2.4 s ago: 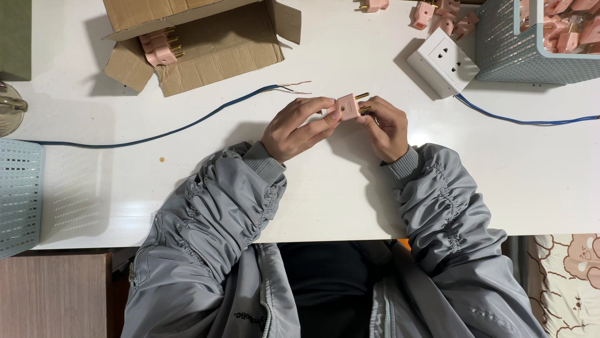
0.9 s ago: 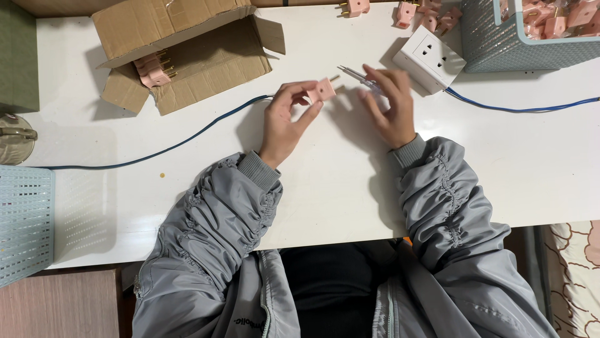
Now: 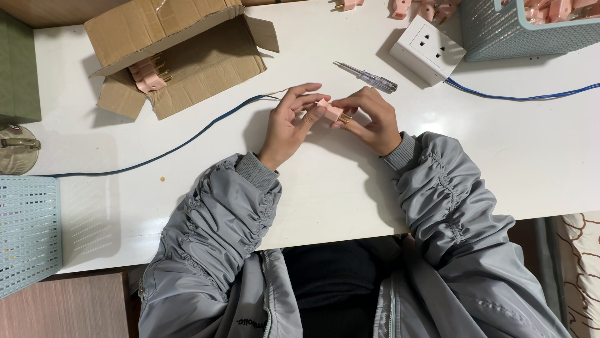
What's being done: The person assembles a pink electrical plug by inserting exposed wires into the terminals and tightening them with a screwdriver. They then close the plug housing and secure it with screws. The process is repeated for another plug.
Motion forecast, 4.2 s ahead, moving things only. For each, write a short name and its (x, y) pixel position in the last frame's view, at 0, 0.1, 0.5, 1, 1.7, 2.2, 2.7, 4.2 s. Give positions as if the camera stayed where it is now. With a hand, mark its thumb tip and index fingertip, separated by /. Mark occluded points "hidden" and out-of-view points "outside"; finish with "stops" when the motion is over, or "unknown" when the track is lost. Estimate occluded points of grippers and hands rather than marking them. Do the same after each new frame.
pink two-pin plug: (331, 113) (332, 114) (336, 108) (333, 104) (325, 103) (326, 105) (319, 94) (346, 96)
left hand: (322, 109)/(319, 84) (321, 108)/(324, 88) (337, 122)/(327, 88) (316, 101)/(311, 79) (326, 113)/(320, 97) (326, 112)/(326, 96) (321, 107)/(306, 76) (344, 131)/(329, 84)
right hand: (331, 125)/(335, 103) (334, 122)/(337, 106) (334, 115)/(336, 99) (333, 108)/(335, 95) (337, 115)/(338, 83) (339, 111)/(345, 79) (346, 106)/(354, 67) (350, 96)/(358, 66)

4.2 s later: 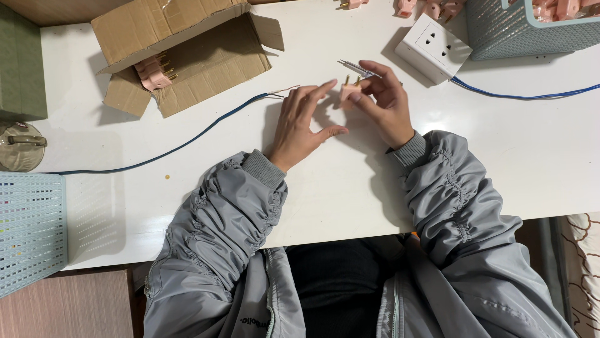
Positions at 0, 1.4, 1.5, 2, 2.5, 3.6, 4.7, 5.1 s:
pink two-pin plug: (350, 95) (347, 94) (348, 93) (337, 109) (353, 86) (350, 100) (337, 104) (330, 110)
left hand: (347, 129)/(333, 82) (324, 110)/(337, 91) (326, 111)/(338, 90) (330, 113)/(339, 88) (341, 129)/(349, 108) (323, 108)/(336, 92) (327, 108)/(331, 109) (341, 125)/(336, 92)
right hand: (353, 95)/(362, 64) (351, 97)/(368, 57) (352, 93)/(369, 55) (336, 116)/(346, 72) (351, 95)/(370, 57) (342, 105)/(358, 64) (342, 111)/(351, 80) (336, 117)/(338, 97)

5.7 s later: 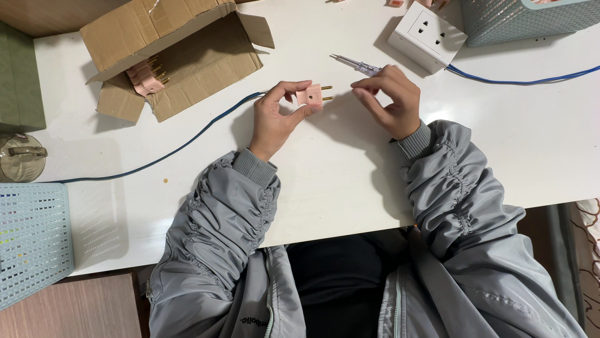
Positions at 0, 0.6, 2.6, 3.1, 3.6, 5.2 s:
left hand: (319, 109)/(307, 84) (320, 109)/(305, 85) (233, 102)/(207, 87) (227, 102)/(209, 99) (223, 101)/(208, 97) (219, 103)/(218, 94)
right hand: (354, 89)/(354, 88) (373, 73)/(364, 124) unknown

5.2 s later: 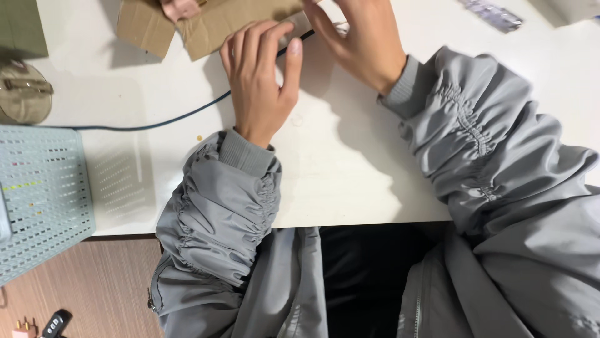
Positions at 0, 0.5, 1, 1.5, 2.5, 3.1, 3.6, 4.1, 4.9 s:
pink two-pin plug: hidden outside outside outside outside outside (447, 54) (454, 28) (451, 40)
left hand: (297, 44)/(293, 31) (422, 71)/(435, 44) (406, 77)/(458, 47) (413, 69)/(456, 45) (418, 66)/outside (446, 64)/outside (455, 67)/(458, 30) (452, 48)/(449, 3) (439, 56)/outside
right hand: (325, 7)/(318, 5) (436, 76)/(434, 63) (416, 88)/(412, 72) (425, 77)/(419, 71) outside (459, 9)/outside (468, 53)/(442, 42) (465, 39)/(442, 34) (444, 49)/(438, 38)

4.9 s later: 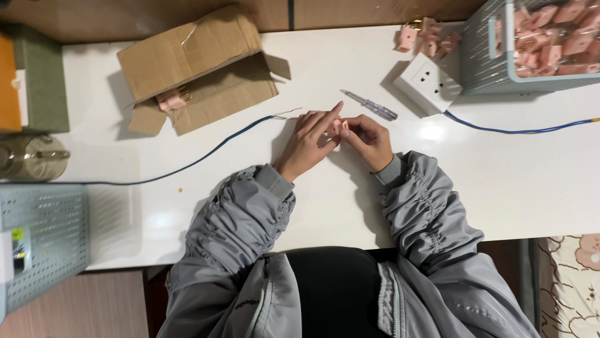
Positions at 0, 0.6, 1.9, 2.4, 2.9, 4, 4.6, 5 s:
clear-handled screwdriver: (371, 105) (371, 105) (367, 130) (360, 138) (346, 135) stops
pink two-pin plug: (340, 128) (336, 124) (329, 139) stops
left hand: (339, 134)/(342, 105) (341, 132)/(340, 113) (335, 147)/(331, 131) (339, 149)/(338, 131) stops
right hand: (342, 129)/(340, 121) (358, 119)/(357, 104) (370, 132)/(375, 115) (359, 142)/(366, 131) (343, 139)/(351, 125) (357, 138)/(352, 123) (354, 140)/(353, 125) (358, 137)/(354, 128)

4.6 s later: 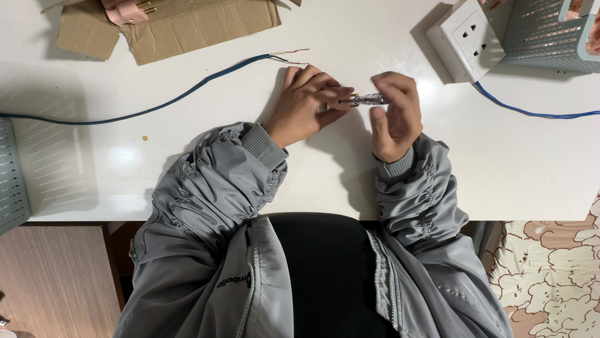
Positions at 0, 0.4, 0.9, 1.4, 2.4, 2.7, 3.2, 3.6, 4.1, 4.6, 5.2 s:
clear-handled screwdriver: (366, 100) (367, 100) (367, 101) (368, 99) (375, 94) (376, 96) (423, 79) (421, 80) (417, 80) (416, 80) (384, 102)
pink two-pin plug: (337, 100) (337, 100) (337, 99) (338, 101) (340, 100) (340, 99) (335, 83) (335, 94) (336, 90) (329, 87) (309, 107)
left hand: (349, 108)/(353, 93) (349, 108)/(349, 93) (349, 109)/(350, 95) (348, 110)/(351, 94) (347, 111)/(352, 89) (347, 111)/(349, 92) (330, 90)/(347, 81) (330, 99)/(343, 101) (333, 99)/(335, 83) (321, 87)/(328, 72) (318, 119)/(311, 93)
right hand: (376, 108)/(379, 87) (382, 105)/(379, 91) (382, 107)/(379, 91) (377, 108)/(379, 82) (380, 97)/(396, 69) (384, 99)/(401, 71) (443, 81)/(466, 60) (441, 81)/(461, 60) (434, 80)/(454, 62) (432, 81)/(449, 73) (393, 104)/(403, 89)

